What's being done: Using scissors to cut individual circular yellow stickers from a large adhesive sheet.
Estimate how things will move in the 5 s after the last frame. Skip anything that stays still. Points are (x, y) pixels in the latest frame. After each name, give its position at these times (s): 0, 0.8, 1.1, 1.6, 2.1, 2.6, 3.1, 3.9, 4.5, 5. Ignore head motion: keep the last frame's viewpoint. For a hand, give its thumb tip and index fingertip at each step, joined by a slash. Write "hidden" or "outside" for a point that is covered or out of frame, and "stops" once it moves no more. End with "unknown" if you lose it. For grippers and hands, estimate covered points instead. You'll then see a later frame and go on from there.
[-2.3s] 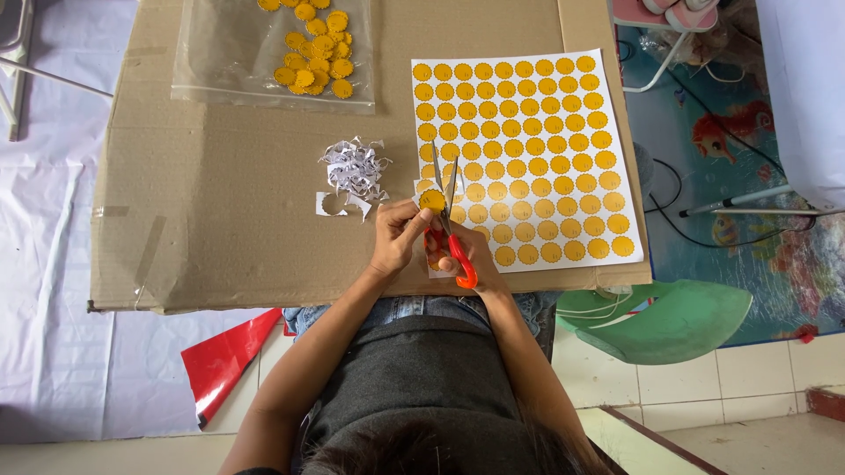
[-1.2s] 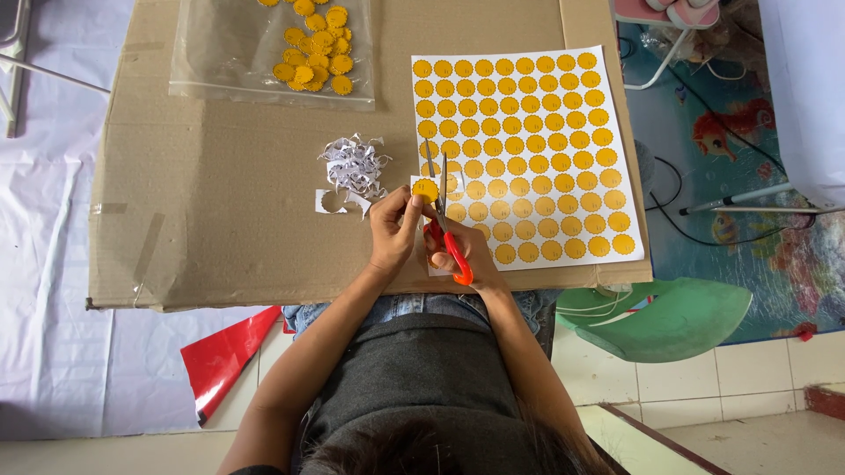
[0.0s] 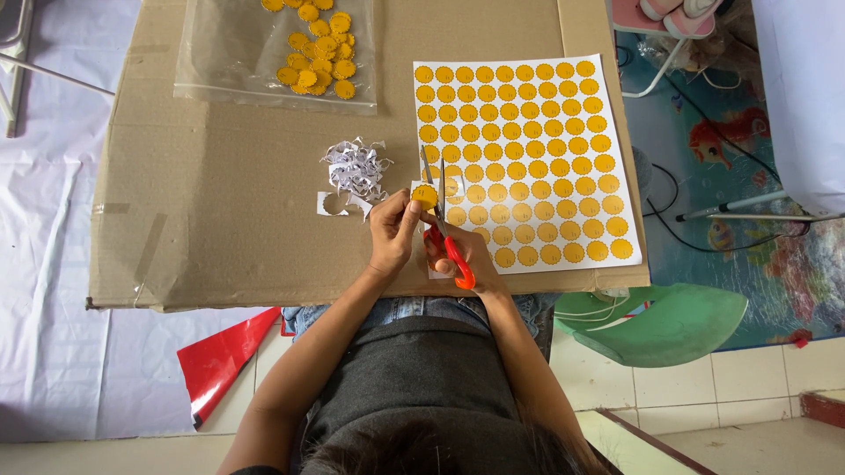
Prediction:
right hand: (427, 270)/(426, 255) (427, 271)/(425, 253) (430, 267)/(428, 246) (426, 261)/(427, 247) (426, 257)/(427, 250) (427, 259)/(422, 245) (424, 258)/(426, 255) (419, 264)/(415, 247) (437, 264)/(417, 230) (437, 270)/(420, 234)

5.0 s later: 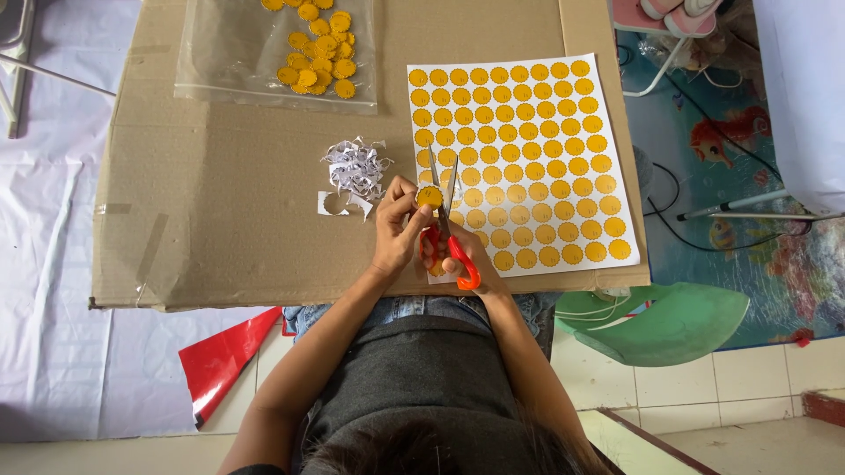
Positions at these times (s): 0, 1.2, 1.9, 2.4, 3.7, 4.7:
right hand: (437, 268)/(420, 233) (432, 267)/(424, 251) (430, 268)/(425, 255) (428, 269)/(426, 255) (431, 265)/(429, 252) (432, 266)/(420, 240)

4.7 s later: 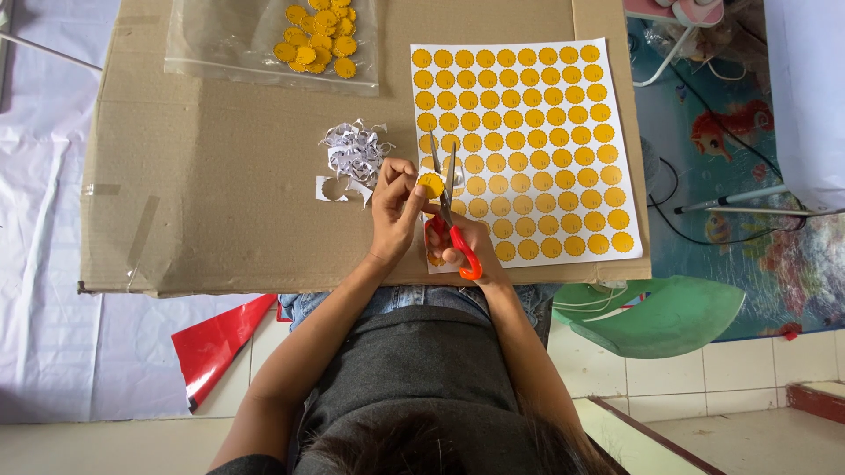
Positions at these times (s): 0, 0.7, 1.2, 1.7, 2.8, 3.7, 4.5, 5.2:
left hand: (424, 187)/(433, 211) (425, 191)/(432, 214) (418, 185)/(421, 207) (411, 182)/(413, 202) (410, 181)/(411, 202) (421, 189)/(431, 211) stops
right hand: (434, 256)/(421, 229) (437, 254)/(425, 237) (434, 253)/(431, 241) (436, 256)/(422, 218) (434, 256)/(424, 212) (435, 253)/(430, 232) stops

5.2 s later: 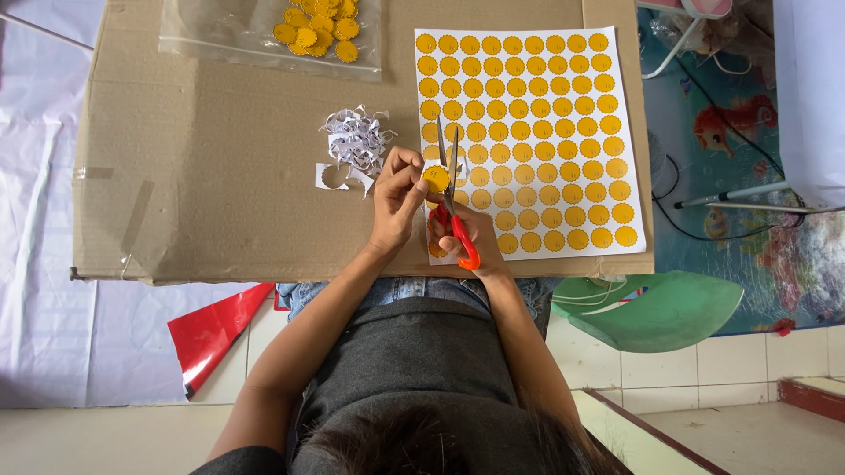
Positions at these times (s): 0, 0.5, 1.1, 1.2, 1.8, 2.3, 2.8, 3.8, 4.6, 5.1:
left hand: (429, 183)/(431, 206) (429, 185)/(426, 207) (433, 186)/(434, 200) (432, 185)/(434, 200) (435, 189)/(423, 198) (428, 178)/(426, 193) (432, 183)/(439, 201) (445, 190)/(431, 158) (439, 187)/(429, 153) (437, 187)/(429, 150)

